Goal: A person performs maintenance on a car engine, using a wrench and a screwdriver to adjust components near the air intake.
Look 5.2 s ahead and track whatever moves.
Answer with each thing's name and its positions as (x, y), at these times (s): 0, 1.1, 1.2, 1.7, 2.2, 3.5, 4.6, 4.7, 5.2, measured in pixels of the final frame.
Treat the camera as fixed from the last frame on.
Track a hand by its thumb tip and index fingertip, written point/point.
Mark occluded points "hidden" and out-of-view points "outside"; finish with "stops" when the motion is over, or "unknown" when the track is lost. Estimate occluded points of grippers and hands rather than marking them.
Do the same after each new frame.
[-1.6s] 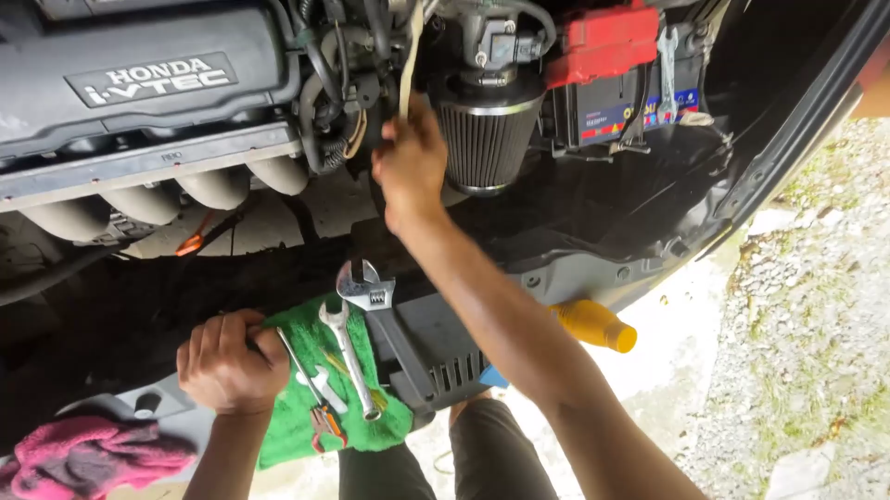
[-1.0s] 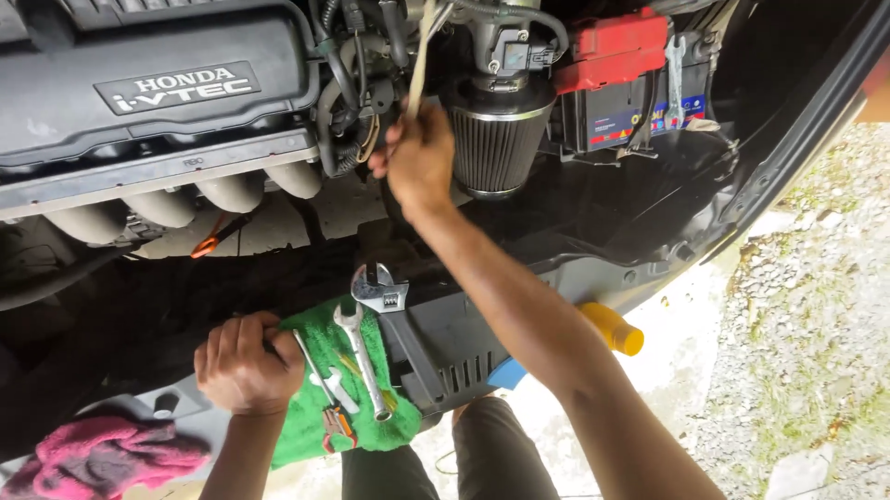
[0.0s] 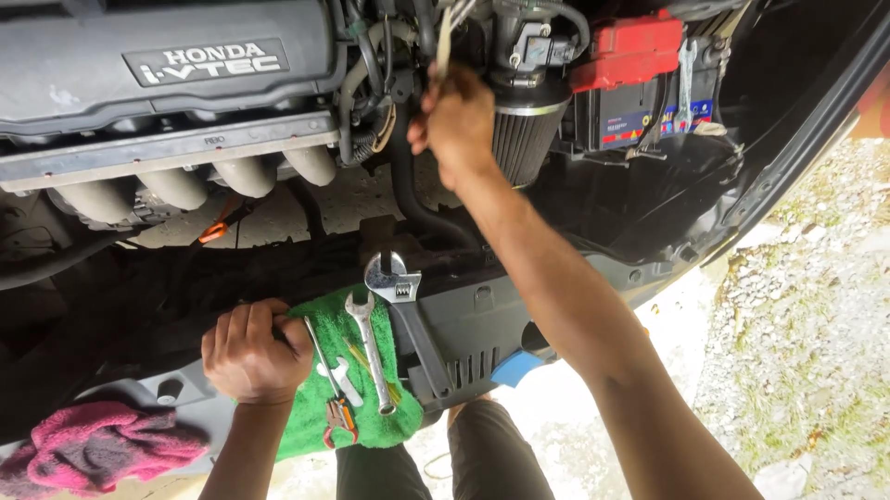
cream-colored toothbrush: (444, 50) (446, 69) (457, 61) (446, 58) (457, 70) (434, 98) (422, 94) (397, 105) (407, 91)
right hand: (447, 81)/(426, 70) (460, 104)/(436, 104) (476, 97)/(455, 83) (459, 93)/(442, 78) (475, 86)/(457, 80) (434, 142)/(436, 108) (432, 145)/(418, 124) (416, 160)/(394, 147) (425, 131)/(396, 131)

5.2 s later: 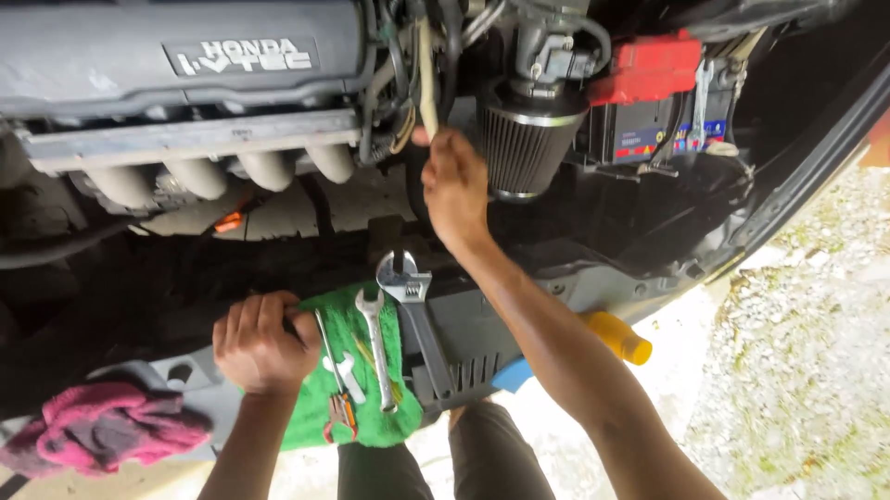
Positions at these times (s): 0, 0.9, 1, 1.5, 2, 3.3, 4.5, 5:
cream-colored toothbrush: (427, 100) (447, 97) (427, 111) (424, 115) (437, 146) (408, 170) (396, 160) outside
right hand: (442, 140)/(414, 138) (460, 130)/(447, 131) (454, 140)/(442, 141) (452, 144)/(436, 138) (458, 172)/(449, 162) (436, 184)/(419, 177) (427, 202)/(414, 176) (405, 487)/(344, 450)

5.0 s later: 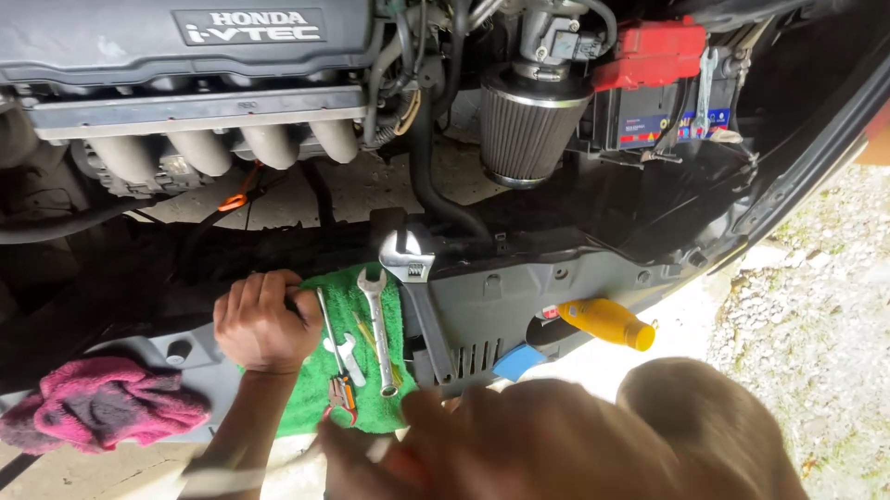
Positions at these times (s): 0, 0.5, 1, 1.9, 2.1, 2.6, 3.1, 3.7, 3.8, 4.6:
cream-colored toothbrush: (264, 474) (362, 246) (412, 130) (394, 123) (375, 129) (388, 126) (389, 131) (404, 115) (392, 130) (405, 144)

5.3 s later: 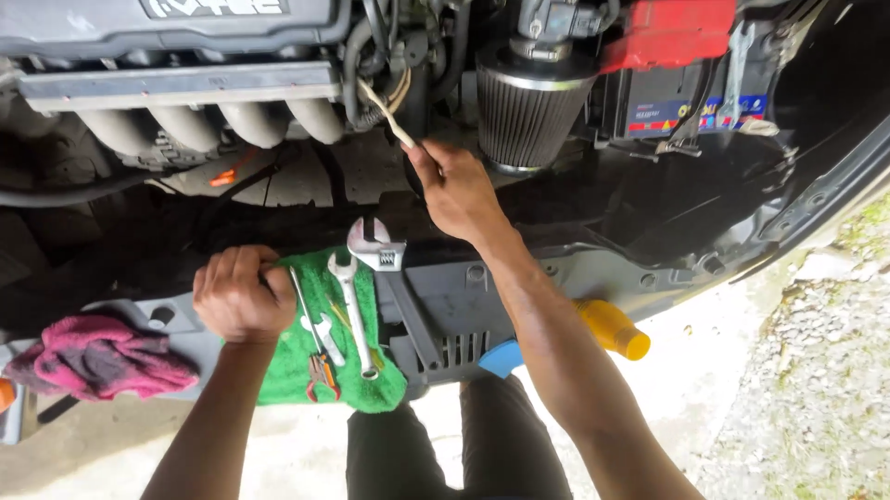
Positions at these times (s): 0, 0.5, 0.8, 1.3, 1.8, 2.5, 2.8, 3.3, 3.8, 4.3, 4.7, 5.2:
cream-colored toothbrush: (398, 129) (402, 138) (406, 141) (403, 160) (387, 113) (357, 105) (408, 136) (445, 62) (438, 49) (438, 82) (430, 90) (432, 53)
right hand: (411, 165)/(411, 183) (423, 171)/(406, 159) (424, 157)/(411, 144) (418, 157)/(402, 146) (393, 160)/(389, 133) (350, 130)/(332, 138) (419, 177)/(398, 177) (448, 104)/(437, 90) (455, 80)/(454, 59) (458, 113)/(445, 90) (449, 123)/(441, 94) (441, 97)/(438, 64)

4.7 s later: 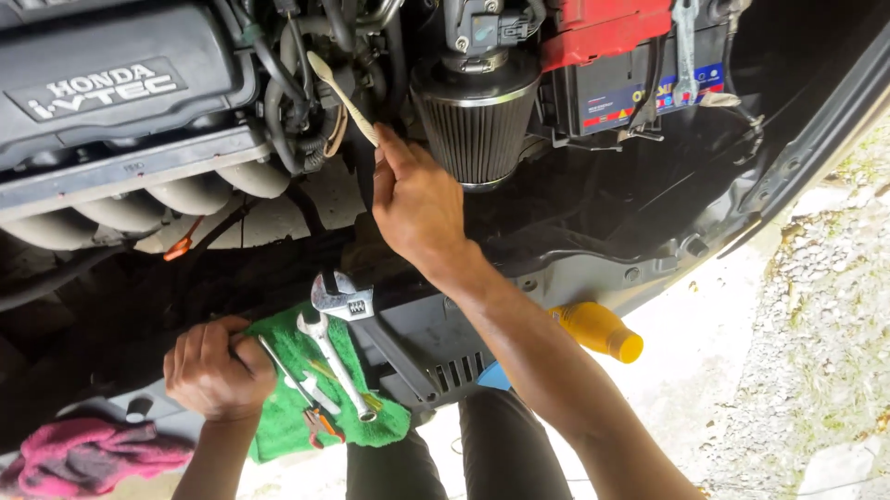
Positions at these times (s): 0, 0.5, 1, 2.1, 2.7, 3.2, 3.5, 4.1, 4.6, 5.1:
cream-colored toothbrush: (362, 121) (356, 80) (349, 91) (357, 68) (325, 95) (325, 90) (329, 94) (332, 72) (326, 88) (325, 65)
right hand: (389, 152)/(375, 122) (376, 125)/(366, 90) (365, 138)/(360, 93) (395, 92)/(382, 96) (355, 109)/(331, 113) (338, 93)/(330, 88) (350, 100)/(331, 110) (348, 103)/(343, 85) (340, 124)/(329, 82) (341, 104)/(331, 62)

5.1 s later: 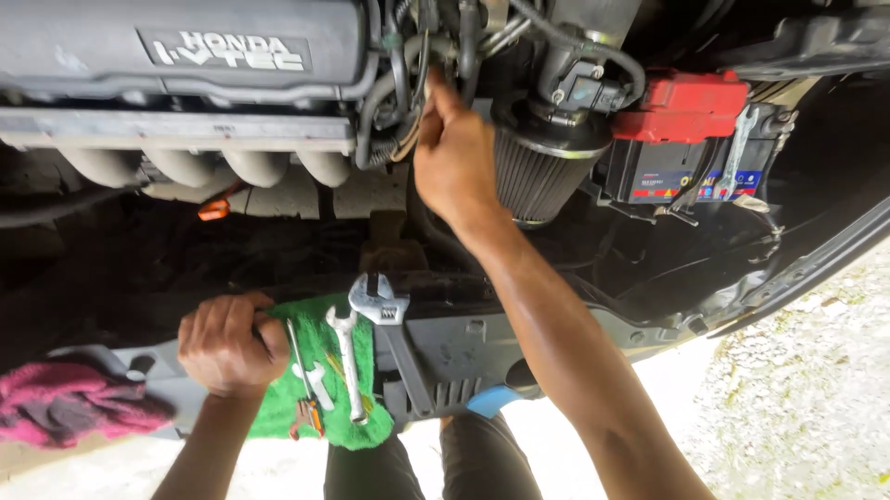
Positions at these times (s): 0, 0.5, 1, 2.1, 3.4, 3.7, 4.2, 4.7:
cream-colored toothbrush: (427, 81) (435, 98) (422, 119) (434, 85) (420, 94) (426, 65) (419, 105) (422, 89)
right hand: (432, 120)/(430, 79) (440, 135)/(434, 95) (430, 137)/(428, 103) (438, 109)/(434, 93) (422, 113)/(424, 75) (426, 99)/(430, 69) (421, 136)/(426, 100) (417, 120)/(425, 86)

